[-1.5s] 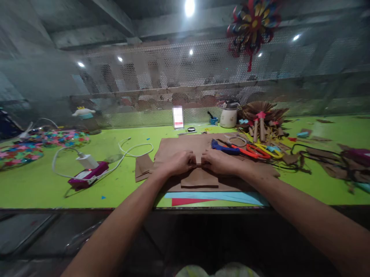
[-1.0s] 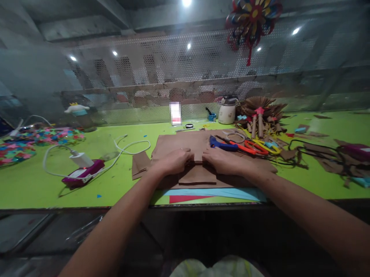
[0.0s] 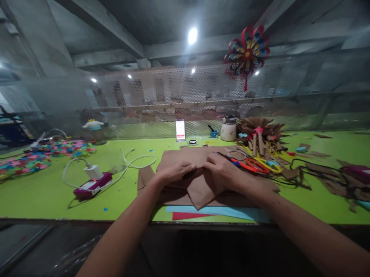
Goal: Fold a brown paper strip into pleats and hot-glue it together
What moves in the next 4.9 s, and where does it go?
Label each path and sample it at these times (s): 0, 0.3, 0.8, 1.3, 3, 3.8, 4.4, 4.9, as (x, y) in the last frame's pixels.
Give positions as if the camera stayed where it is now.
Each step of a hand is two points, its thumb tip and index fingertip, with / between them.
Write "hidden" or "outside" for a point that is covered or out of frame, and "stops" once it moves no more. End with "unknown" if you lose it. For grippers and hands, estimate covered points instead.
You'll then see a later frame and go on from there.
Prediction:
brown paper strip with pleats: (201, 187) (202, 186) (206, 189) (204, 190) (198, 170) (204, 187) stops
left hand: (197, 166)/(192, 177) (200, 169)/(195, 178) (203, 173)/(200, 180) (204, 177)/(203, 180) (194, 160)/(199, 160) (199, 179)/(197, 180) (201, 179)/(200, 180) (193, 182)/(201, 181)
right hand: (210, 170)/(208, 171) (210, 167)/(204, 169) (210, 164)/(216, 173) (211, 173)/(217, 179) (211, 169)/(204, 167) (209, 180)/(206, 181) (210, 180)/(207, 182) (220, 183)/(213, 183)

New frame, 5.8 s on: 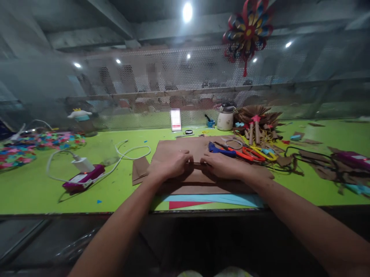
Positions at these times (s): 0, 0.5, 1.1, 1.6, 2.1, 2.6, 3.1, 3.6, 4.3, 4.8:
brown paper strip with pleats: (197, 175) (195, 176) (195, 174) (200, 177) (201, 173) (201, 171) (203, 169) (204, 164) (211, 175) (202, 170)
left hand: (188, 164)/(192, 165) (192, 160)/(189, 169) (197, 163)/(193, 169) (198, 167)/(199, 169) (199, 165)/(201, 164) (194, 161)/(195, 163) (196, 161)/(195, 164) (194, 157)/(192, 161) (199, 167)/(203, 169) (184, 140)/(191, 143)
right hand: (207, 167)/(204, 167) (205, 160)/(198, 162) (205, 162)/(201, 162) (203, 161)/(200, 163) (207, 162)/(205, 164) (207, 161)/(203, 160) (207, 159)/(208, 161) (211, 153)/(212, 155) (219, 168)/(202, 157) (205, 162)/(201, 164)

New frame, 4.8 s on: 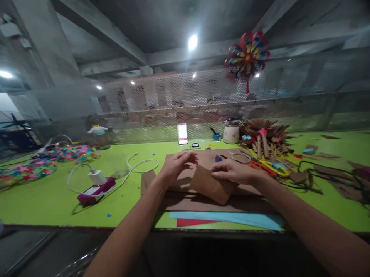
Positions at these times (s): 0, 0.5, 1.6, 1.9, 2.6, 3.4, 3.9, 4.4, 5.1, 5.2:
brown paper strip with pleats: (210, 185) (207, 191) (208, 190) (207, 190) (206, 193) (206, 184) (211, 181) (211, 181) (214, 189) (211, 187)
left hand: (192, 154)/(199, 156) (205, 180)/(203, 181) (193, 185)/(198, 185) (190, 187)/(198, 185) (200, 186)/(200, 185) (206, 177)/(208, 180) (206, 176)/(205, 178) (203, 178)/(200, 182) (207, 192)/(211, 194) (208, 191)/(214, 198)
right hand: (214, 176)/(210, 178) (212, 182)/(208, 182) (218, 184)/(217, 185) (219, 185)/(217, 185) (216, 186)/(216, 186) (213, 174)/(209, 172) (213, 174)/(215, 174) (218, 171)/(219, 176) (223, 188)/(212, 182) (220, 183)/(212, 180)

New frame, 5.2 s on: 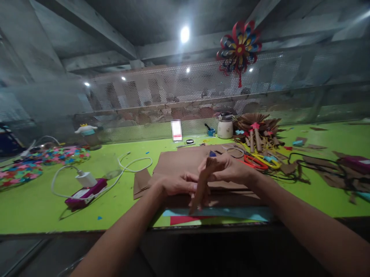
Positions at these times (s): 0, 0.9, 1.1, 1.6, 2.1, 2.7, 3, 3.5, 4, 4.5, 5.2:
brown paper strip with pleats: (202, 185) (202, 183) (202, 184) (202, 185) (203, 185) (204, 184) (203, 185) (198, 182) (200, 180) (204, 178) (205, 173)
left hand: (200, 189)/(206, 195) (196, 174)/(195, 174) (194, 177)/(193, 178) (202, 181)/(201, 181) (195, 183)/(200, 183) (193, 184)/(197, 186) (192, 184)/(198, 187) (198, 170)/(198, 179) (201, 175)/(197, 182) (202, 174)/(205, 175) (199, 173)/(197, 176)
right hand: (211, 180)/(203, 177) (207, 177)/(207, 178) (207, 178)/(206, 179) (207, 180)/(204, 182) (211, 182)/(211, 184) (216, 183)/(213, 183) (215, 184)/(212, 184) (209, 177)/(205, 176) (208, 173)/(204, 172) (207, 172)/(208, 175) (213, 169)/(212, 169)

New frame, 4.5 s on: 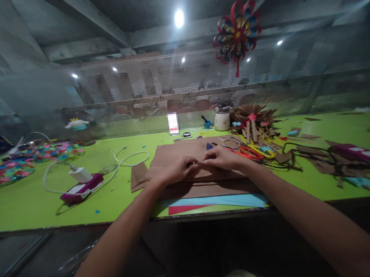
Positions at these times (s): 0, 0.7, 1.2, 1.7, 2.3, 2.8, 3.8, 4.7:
left hand: (199, 166)/(202, 166) (195, 165)/(194, 168) (194, 163)/(189, 169) (195, 168)/(198, 167) (189, 151)/(194, 145) (196, 170)/(194, 172) (200, 172)/(197, 172) (185, 176)/(196, 174)
right hand: (204, 164)/(204, 167) (209, 161)/(208, 161) (209, 159)/(205, 158) (212, 171)/(197, 163) (202, 164)/(198, 168) (205, 170)/(202, 169) (204, 172)/(202, 172) (217, 172)/(212, 174)

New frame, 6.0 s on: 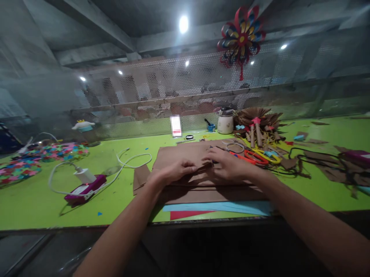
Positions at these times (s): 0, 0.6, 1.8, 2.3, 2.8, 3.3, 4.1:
brown paper strip with pleats: (202, 170) (203, 171) (204, 176) (200, 170) (206, 165) (205, 171) (201, 179)
left hand: (200, 169)/(195, 177) (204, 170)/(203, 173) (201, 178)/(198, 179) (194, 172)/(194, 173) (197, 174)/(203, 172) (189, 152)/(193, 155) (199, 176)/(198, 177)
right hand: (212, 167)/(204, 163) (207, 169)/(209, 169) (210, 175)/(210, 176) (212, 158)/(207, 162) (207, 178)/(197, 168) (209, 171)/(205, 173) (207, 177)/(204, 177)

